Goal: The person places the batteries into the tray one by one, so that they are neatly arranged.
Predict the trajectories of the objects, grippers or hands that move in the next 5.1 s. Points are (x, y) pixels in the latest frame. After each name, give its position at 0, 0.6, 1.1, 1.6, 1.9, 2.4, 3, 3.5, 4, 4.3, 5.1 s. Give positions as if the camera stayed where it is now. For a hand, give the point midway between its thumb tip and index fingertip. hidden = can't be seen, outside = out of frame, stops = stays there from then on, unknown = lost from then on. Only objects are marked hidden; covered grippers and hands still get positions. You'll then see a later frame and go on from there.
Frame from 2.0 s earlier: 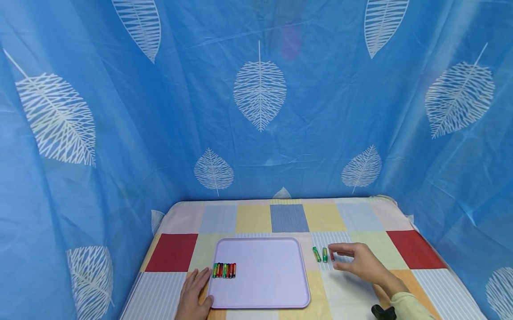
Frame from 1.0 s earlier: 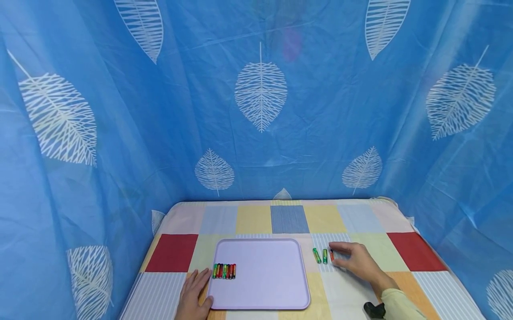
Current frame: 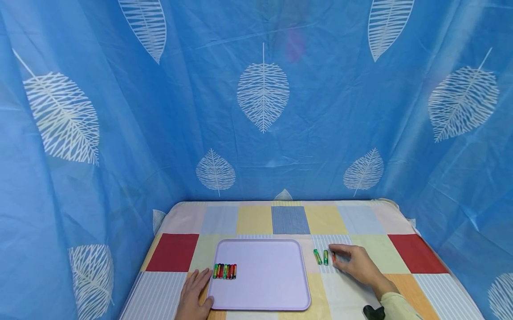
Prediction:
red and black battery: (333, 257) (330, 254) (301, 257) (271, 261) (258, 264) (243, 270) (237, 271) stops
right hand: (333, 257) (329, 255) (300, 257) (271, 262) (257, 266) (242, 272) (235, 273) (243, 271) (272, 265) (291, 264) (331, 258)

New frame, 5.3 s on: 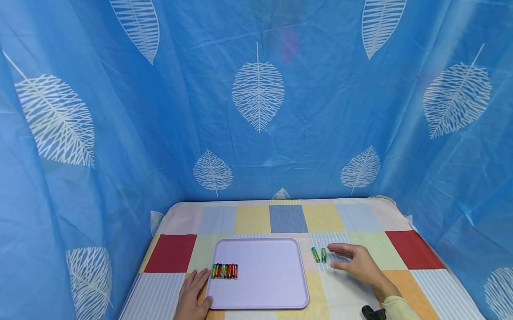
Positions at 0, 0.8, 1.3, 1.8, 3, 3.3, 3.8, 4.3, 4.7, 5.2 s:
green and gold battery: (323, 255) (324, 254) (324, 254) (312, 255) (262, 263) (250, 266) (241, 270) stops
right hand: (331, 256) (324, 255) (323, 255) (312, 257) (263, 265) (250, 268) (240, 272) (237, 272) (243, 271) (258, 269)

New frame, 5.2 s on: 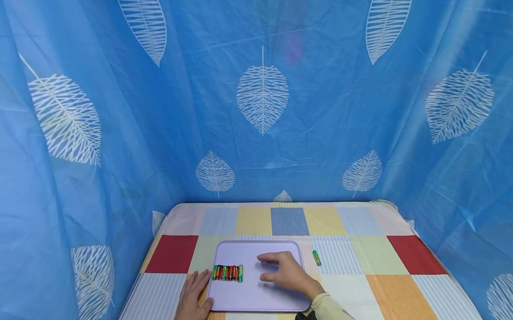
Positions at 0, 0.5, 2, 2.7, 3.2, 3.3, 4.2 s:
green and gold battery: (317, 258) (317, 258) (317, 258) (317, 258) (316, 256) (317, 255) (301, 256)
right hand: (260, 270) (278, 268) (323, 260) (317, 259) (315, 257) (315, 257) (299, 257)

